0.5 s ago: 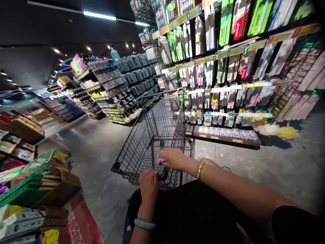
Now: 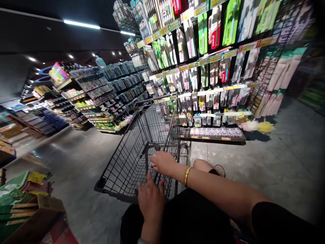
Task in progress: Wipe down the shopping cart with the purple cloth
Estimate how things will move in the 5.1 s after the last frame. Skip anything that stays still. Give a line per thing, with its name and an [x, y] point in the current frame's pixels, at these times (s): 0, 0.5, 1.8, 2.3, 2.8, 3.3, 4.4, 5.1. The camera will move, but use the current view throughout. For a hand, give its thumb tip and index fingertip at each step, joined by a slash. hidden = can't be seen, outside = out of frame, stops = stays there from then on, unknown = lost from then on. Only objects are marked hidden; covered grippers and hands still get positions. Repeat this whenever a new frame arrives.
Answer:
black wire shopping cart: [147, 150] [155, 153] [181, 145] [180, 143] [181, 142] [181, 140] [183, 137] [185, 138]
purple cloth: [153, 165] [158, 169] [165, 175] [169, 167] [162, 170] [161, 172] [183, 157] [182, 158]
left hand: [161, 180]/[150, 172] [160, 187]/[159, 183] [147, 184]/[148, 191] [143, 180]/[143, 187] [136, 172]/[136, 179] [135, 170]/[136, 177] [161, 153]/[160, 162] [171, 149]/[170, 152]
right hand: [153, 168]/[153, 162] [158, 174]/[159, 168] [156, 173]/[159, 172] [160, 168]/[163, 168] [152, 164]/[154, 164] [152, 163]/[155, 162] [172, 151]/[176, 152] [174, 148]/[178, 149]

